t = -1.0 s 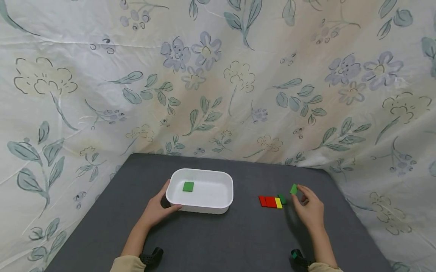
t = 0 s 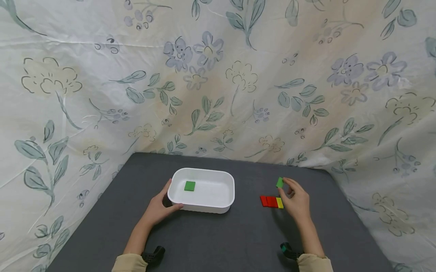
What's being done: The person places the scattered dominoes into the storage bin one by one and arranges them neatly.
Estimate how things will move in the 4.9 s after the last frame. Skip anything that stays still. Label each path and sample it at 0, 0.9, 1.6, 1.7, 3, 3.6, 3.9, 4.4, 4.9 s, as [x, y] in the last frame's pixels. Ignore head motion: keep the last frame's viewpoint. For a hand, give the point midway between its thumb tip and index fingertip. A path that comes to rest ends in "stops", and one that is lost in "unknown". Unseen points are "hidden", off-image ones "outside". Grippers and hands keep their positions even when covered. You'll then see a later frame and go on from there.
light green domino: [280, 183] [259, 180] [243, 177] [241, 177] [213, 180] [203, 182] [200, 182] [198, 186] [197, 186]
right hand: [283, 185] [262, 182] [245, 179] [243, 179] [214, 181] [205, 182] [201, 183] [200, 186] [199, 188]

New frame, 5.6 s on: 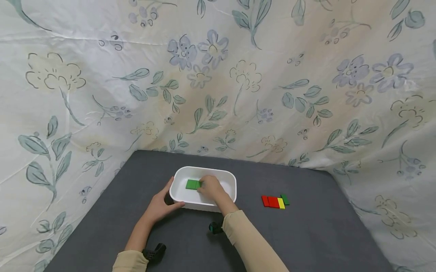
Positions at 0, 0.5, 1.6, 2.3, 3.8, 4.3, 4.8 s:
right hand: [200, 187] [199, 184] [243, 187] [275, 193] [289, 203] stops

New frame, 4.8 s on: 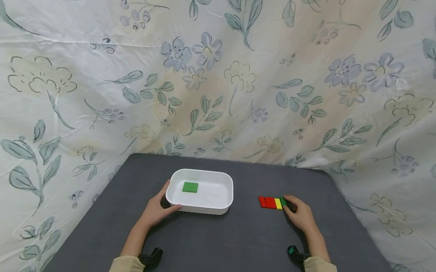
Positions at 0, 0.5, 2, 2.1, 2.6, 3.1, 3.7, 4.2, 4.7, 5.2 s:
dark green domino: [283, 201] [283, 200] [280, 184] [278, 184] [264, 185] [253, 182] [238, 182] [227, 180] [218, 179] [211, 180]
right hand: [286, 203] [286, 201] [283, 186] [280, 186] [267, 186] [255, 184] [240, 182] [228, 181] [219, 180] [213, 181]

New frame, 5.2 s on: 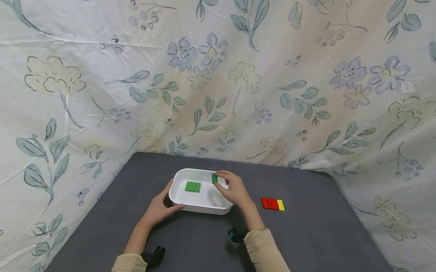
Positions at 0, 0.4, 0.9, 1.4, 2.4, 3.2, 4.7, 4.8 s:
dark green domino: [215, 178] [209, 180] [204, 181] [203, 184] [202, 185] stops
right hand: [216, 180] [210, 181] [205, 182] [204, 185] [203, 188] [203, 191] [228, 186] [233, 187]

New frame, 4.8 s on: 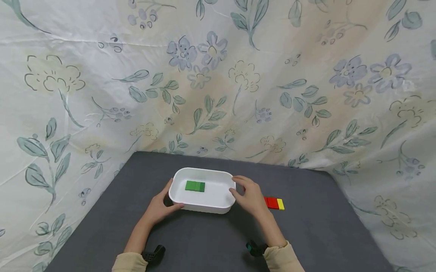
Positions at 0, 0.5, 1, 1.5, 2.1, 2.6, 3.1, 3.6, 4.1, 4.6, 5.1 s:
yellow domino: [281, 204] [281, 204] [281, 204] [281, 204] [281, 204] [281, 204] [281, 204] [279, 202] [280, 202] [281, 199] [284, 193]
right hand: [232, 185] [257, 190] [271, 193] [279, 197] [287, 201] [285, 204] [284, 204] [283, 204] [284, 203] [285, 201] [287, 195]

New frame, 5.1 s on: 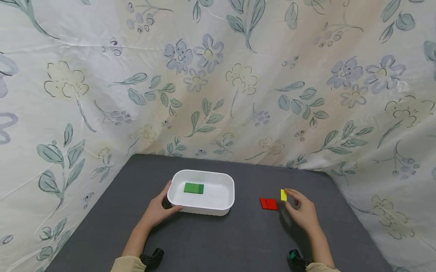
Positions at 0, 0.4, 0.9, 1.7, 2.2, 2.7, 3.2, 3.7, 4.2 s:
yellow domino: [283, 195] [275, 189] [255, 184] [237, 182] [231, 181] [222, 182] [216, 183] [211, 184] [209, 183]
right hand: [286, 197] [278, 191] [258, 186] [240, 184] [234, 183] [225, 183] [218, 185] [213, 185] [211, 184]

